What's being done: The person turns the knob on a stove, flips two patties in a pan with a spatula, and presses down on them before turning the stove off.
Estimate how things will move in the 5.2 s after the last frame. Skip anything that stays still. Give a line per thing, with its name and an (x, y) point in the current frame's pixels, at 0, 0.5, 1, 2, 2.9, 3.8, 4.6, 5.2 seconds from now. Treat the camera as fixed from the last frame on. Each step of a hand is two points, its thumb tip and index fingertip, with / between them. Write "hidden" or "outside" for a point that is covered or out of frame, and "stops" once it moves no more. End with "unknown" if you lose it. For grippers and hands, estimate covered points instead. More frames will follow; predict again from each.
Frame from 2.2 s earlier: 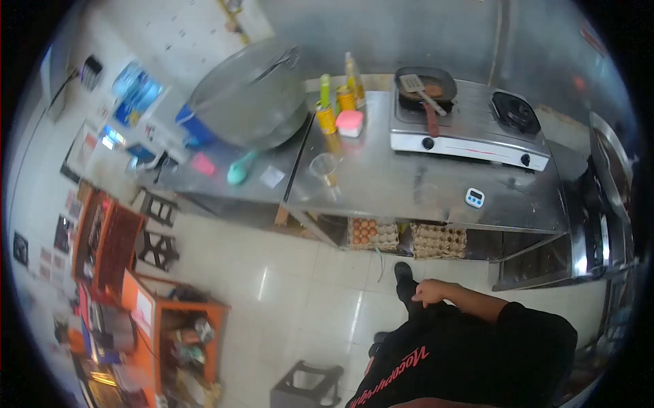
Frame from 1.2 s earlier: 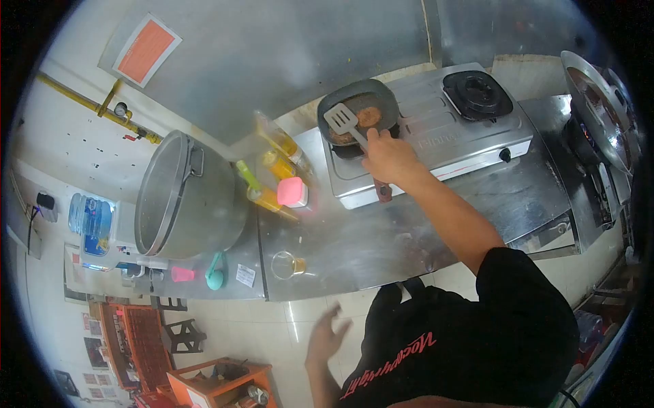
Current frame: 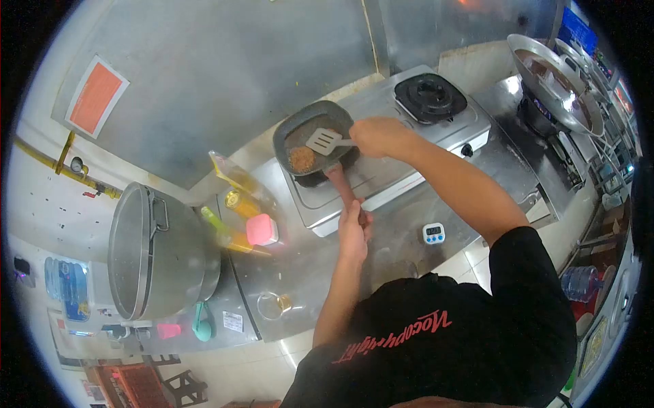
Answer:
slotted spatula: (343, 143) (345, 142) (350, 137) (442, 149) (465, 211) (459, 221) stops
left hand: (354, 201)/(362, 201) (354, 201)/(362, 202) (349, 203)/(363, 203) (354, 217)/(368, 217) (358, 214)/(366, 213) (358, 212)/(358, 218) stops
right hand: (367, 143)/(364, 141) (367, 143)/(364, 140) (375, 135)/(374, 134) (457, 192)/(458, 190) (468, 223)/(470, 219) stops

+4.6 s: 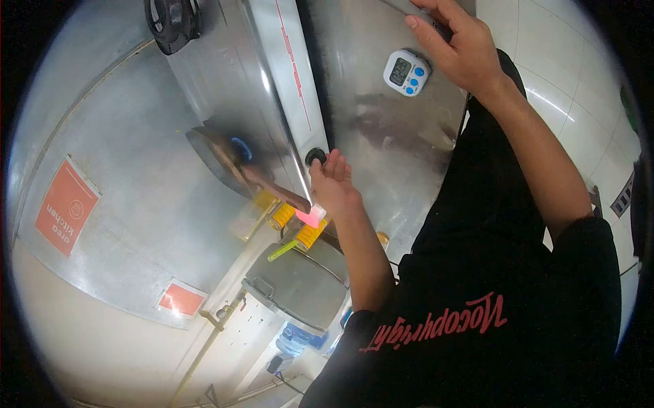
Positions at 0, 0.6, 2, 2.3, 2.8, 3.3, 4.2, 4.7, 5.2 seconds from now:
slotted spatula: (407, 7) (405, 6) (212, 231) (201, 218) (199, 195) (206, 188) (186, 215) (184, 192) (206, 175)
round brown patty: hidden hidden (228, 225) (215, 220) (214, 214) (214, 209) (225, 224) (225, 224) (236, 228)
left hand: (313, 162)/(320, 157) (314, 161)/(320, 158) (282, 209)/(285, 197) (282, 210)/(285, 197) (270, 204)/(278, 189) stops
right hand: (415, 23)/(420, 6) (414, 24)/(420, 5) (207, 220)/(205, 212) (196, 211)/(195, 202) (202, 195)/(195, 179) (208, 189)/(199, 173) (167, 215)/(168, 204) (165, 185)/(162, 175) (179, 163)/(181, 156)

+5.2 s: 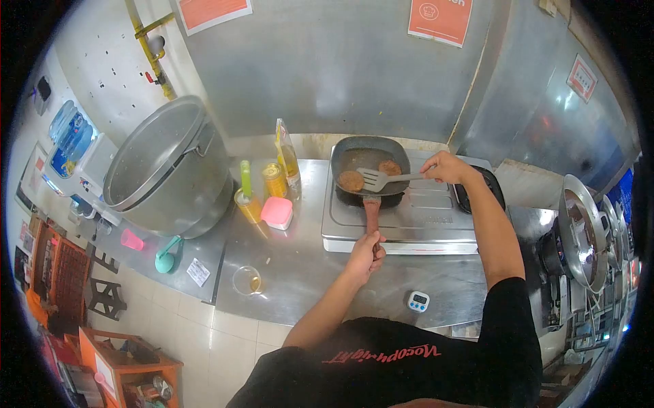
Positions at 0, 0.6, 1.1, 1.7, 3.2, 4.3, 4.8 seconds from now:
slotted spatula: (399, 177) (406, 155) (420, 165) (419, 156) (404, 177) (396, 179) (431, 178)
square frying pan with brown handle: (370, 167) (372, 167) (371, 167) (371, 167) (372, 167) (380, 167) (384, 170)
round brown patty: (350, 181) (375, 155) (354, 173) (354, 173) (354, 173) (368, 176) (367, 177)
round brown patty: (389, 169) (389, 169) (389, 169) (389, 169) (370, 168) (387, 170) (387, 170)
left hand: (376, 232)/(383, 239) (375, 231)/(382, 239) (374, 232)/(381, 240) (373, 231)/(379, 239) (364, 232)/(378, 238) (376, 237)/(383, 241) (377, 256)/(365, 243)
right hand: (427, 178)/(424, 174) (426, 172)/(428, 165) (438, 175)/(439, 173) (447, 155)/(444, 149) (425, 179)/(422, 179) (417, 181)/(420, 183) (447, 209)/(445, 207)

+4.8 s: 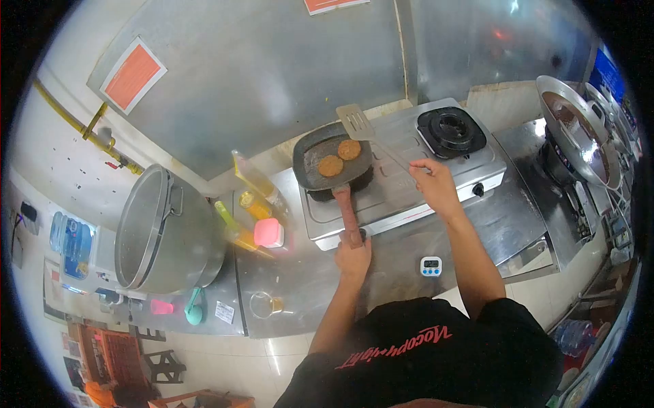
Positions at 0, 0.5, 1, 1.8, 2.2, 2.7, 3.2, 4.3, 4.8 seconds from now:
slotted spatula: (381, 146) (387, 155) (386, 161) (416, 166) (414, 165) (394, 162) (356, 178) (349, 172) (346, 176)
square frying pan with brown handle: (332, 158) (332, 158) (336, 159) (357, 172) (364, 175) (358, 174) (343, 164) (323, 167) (320, 167)
left hand: (368, 239)/(352, 231) (365, 238)/(356, 240) (357, 242)/(361, 249) (342, 229)/(351, 234) (351, 233)/(359, 236) (351, 231)/(361, 229) (349, 228)/(362, 227) stops
right hand: (410, 170)/(409, 167) (416, 181)/(415, 177) (414, 187)/(413, 185) (417, 188)/(417, 186) (421, 187)/(419, 184) (407, 185)/(404, 172) (374, 183)/(373, 184) (366, 171)/(363, 168) (369, 182)/(362, 181)

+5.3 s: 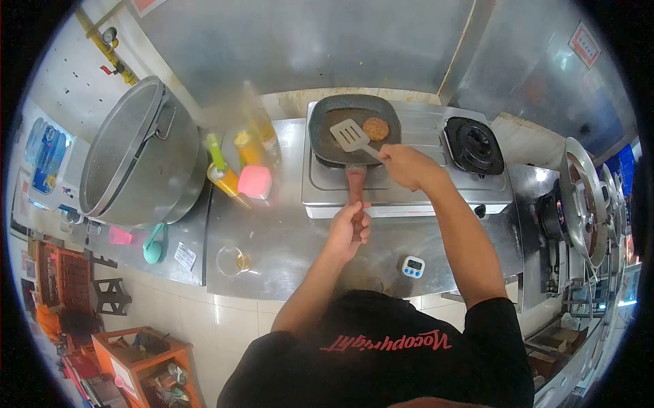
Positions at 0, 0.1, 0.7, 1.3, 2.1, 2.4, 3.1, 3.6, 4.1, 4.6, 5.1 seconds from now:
right hand: (391, 165)/(385, 159) (388, 171)/(386, 161) (384, 157)/(389, 177) (377, 173)/(391, 189) (372, 178)/(389, 191) (370, 177)/(387, 191) (368, 180)/(385, 192) stops

